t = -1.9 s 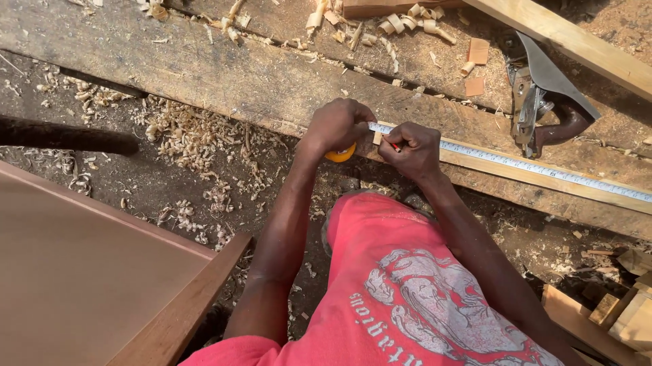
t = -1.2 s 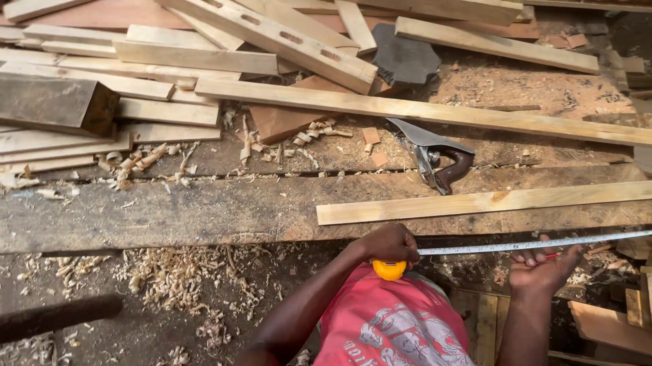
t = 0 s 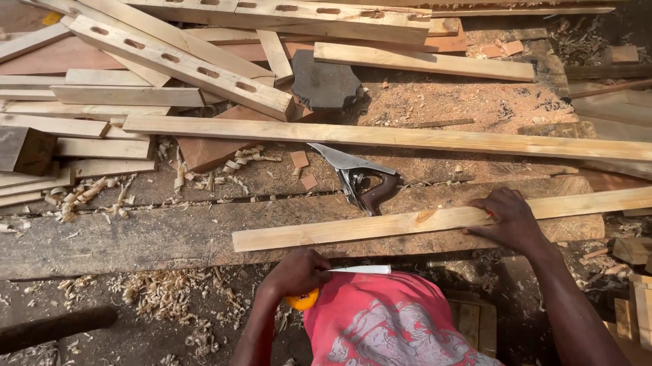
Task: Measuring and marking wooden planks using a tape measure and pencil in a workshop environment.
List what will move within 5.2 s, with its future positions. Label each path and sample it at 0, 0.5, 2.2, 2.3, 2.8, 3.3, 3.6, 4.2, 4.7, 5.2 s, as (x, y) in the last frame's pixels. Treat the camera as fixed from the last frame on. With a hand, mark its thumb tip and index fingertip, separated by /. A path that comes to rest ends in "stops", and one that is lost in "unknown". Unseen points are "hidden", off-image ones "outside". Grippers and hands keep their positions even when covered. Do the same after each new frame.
yellow tape measure: (302, 298) (339, 275) (314, 226) (318, 247) (356, 277) (312, 261) (299, 252) (233, 258) stops
red pencil: (491, 215) (399, 123) (534, 111) (484, 179) hidden hidden hidden hidden (342, 232) (345, 234)
long pale plank with a brown knot: (448, 219) (366, 123) (350, 122) stops
long pale wooden plank: hidden hidden (307, 105) (311, 179) (325, 233) stops
left hand: (326, 273)/(316, 285) (368, 246)/(368, 255) (336, 201)/(347, 204) (346, 223)/(351, 232) (386, 252)/(388, 260) (341, 248)/(332, 242) (327, 234)/(311, 233) (251, 230)/(234, 224) (245, 232)/(232, 222) (241, 232)/(229, 224)
right hand: (469, 231)/(470, 204) (377, 146)/(384, 118) (489, 128)/(494, 110) (440, 193)/(456, 170) (428, 234)/(427, 220) (644, 222)/(635, 224) (602, 205)/(611, 207) (580, 223)/(575, 211) (334, 230)/(339, 227) (332, 230)/(338, 231)

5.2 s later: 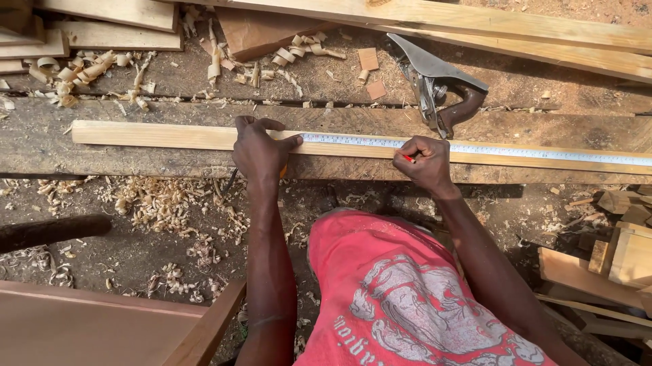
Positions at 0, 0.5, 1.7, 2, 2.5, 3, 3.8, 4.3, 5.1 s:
yellow tape measure: (282, 170) (282, 167) (262, 168) (264, 171) (267, 169) (267, 169) (385, 209) (457, 223) (500, 168)
red pencil: (407, 158) (435, 149) (576, 162) (541, 168) (318, 149) (317, 151) (593, 241) (597, 167) outside
long pale wooden plank: (362, 146) (362, 146) (444, 152) (429, 154) (459, 153) (459, 153) (459, 153) (514, 158) outside
left hand: (297, 143)/(283, 131) (304, 136)/(281, 131) (282, 139)/(286, 142) (286, 143)/(291, 140) (282, 142)/(293, 139) (283, 142)/(294, 140) (410, 205)/(426, 189) (498, 223)/(495, 228) (555, 149)/(546, 164)
right hand: (392, 152)/(400, 154) (418, 137)/(416, 130) (556, 168)/(562, 145) (528, 156)/(526, 150) (303, 147)/(308, 144) (302, 147)/(307, 148) (585, 222)/(596, 215) (563, 176)/(580, 147) (519, 12)/outside

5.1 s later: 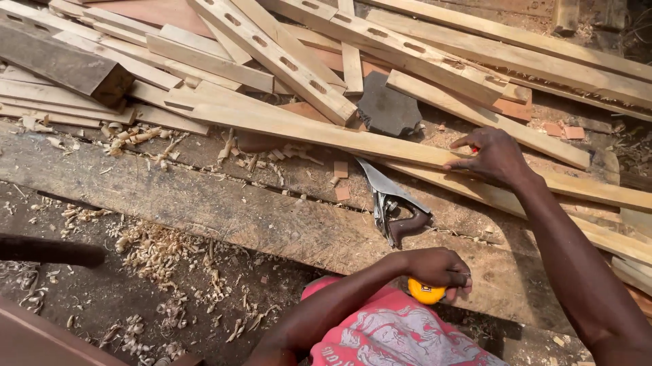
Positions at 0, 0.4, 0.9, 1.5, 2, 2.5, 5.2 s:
yellow tape measure: (426, 290) (350, 221) (339, 179) (366, 253) (282, 255) (369, 333) (275, 256)
red pencil: (475, 149) (527, 23) (520, 115) (510, 269) (486, 302) (466, 323) hidden
long pale wooden plank: (428, 156) (389, 137) stops
long pale wooden plank: (530, 39) (463, 22) (418, 127) (374, 229) (329, 232) (324, 245) (324, 245)
left hand: (470, 283)/(466, 296) (354, 185)/(366, 193) (352, 148)/(359, 157) (375, 219)/(379, 210) (294, 229)/(292, 232) (405, 338)/(406, 283) (295, 244)/(291, 232)
right hand: (447, 168)/(454, 149) (497, 35)/(522, 14) unknown

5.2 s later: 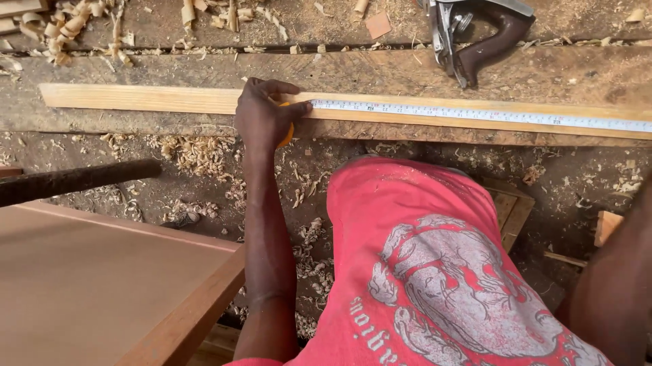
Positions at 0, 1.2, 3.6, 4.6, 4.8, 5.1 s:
yellow tape measure: (286, 134) (285, 99) (225, 141) (216, 136) stops
red pencil: hidden (369, 119) hidden hidden hidden (246, 122)
long pale wooden plank: (351, 108) (351, 108) (485, 74) (531, 71) stops
left hand: (308, 113)/(297, 97) (298, 105)/(288, 93) (237, 111)/(233, 112) (227, 118)/(229, 112) (228, 115)/(230, 110) (227, 113)/(231, 108)
right hand: (611, 90)/(600, 69) (353, 111)/(360, 113) (629, 73)/(619, 58) (293, 134)/(285, 128) (254, 130)/(251, 125) (236, 117)/(243, 117)

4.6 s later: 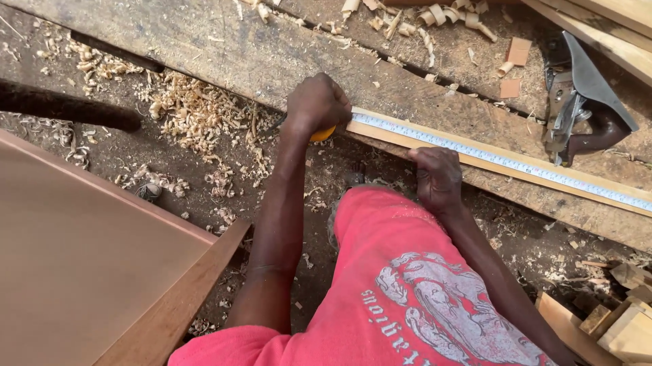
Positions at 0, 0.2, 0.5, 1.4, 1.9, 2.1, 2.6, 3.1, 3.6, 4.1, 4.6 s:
yellow tape measure: (323, 133) (324, 133) (323, 132) (321, 132) (389, 163) (459, 198) (479, 229) (470, 237) (505, 198) (504, 113) (463, 101)
red pencil: hidden hidden (364, 132) (363, 138) (489, 204) (576, 227) hidden hidden hidden hidden hidden
long pale wooden plank: (509, 166) (509, 166) (509, 166) (509, 166) (509, 166) (509, 166) (509, 166) (598, 194) (585, 171) outside outside
left hand: (344, 121)/(347, 116) (343, 118)/(348, 115) (341, 115)/(348, 112) (340, 117)/(344, 117) (432, 164)/(425, 154) (501, 192)/(494, 197) (514, 231)/(505, 236) (506, 217)/(502, 222) (527, 150)/(518, 161) (544, 63)/(526, 54) (472, 64)/(478, 59)
right hand: (417, 161)/(412, 153) (385, 145)/(388, 140) (356, 123)/(364, 126) (353, 135)/(362, 138) (472, 206)/(461, 205) (560, 232)/(551, 217) outside (639, 232)/outside outside outside outside

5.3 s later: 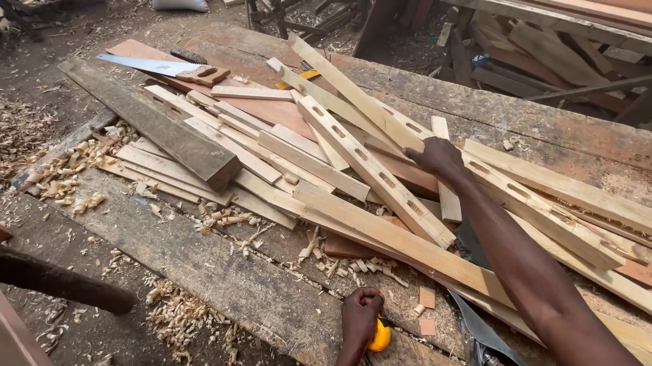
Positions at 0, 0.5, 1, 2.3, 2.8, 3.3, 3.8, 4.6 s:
yellow tape measure: (379, 336) (377, 328) (375, 357) outside outside outside outside (302, 357)
short wooden slat with dark knots: (346, 112) (400, 173) (370, 303) (347, 363) outside outside stops
short plain wooden slat: (362, 100) (410, 149) (400, 254) (322, 307) (334, 309) stops
left hand: (380, 299)/(382, 294) (387, 288)/(392, 283) (394, 317)/(400, 302) outside outside outside outside (314, 364)/(306, 358)
right hand: (403, 150)/(430, 160) (473, 248)/(489, 244) outside outside/(418, 358) outside outside outside outside

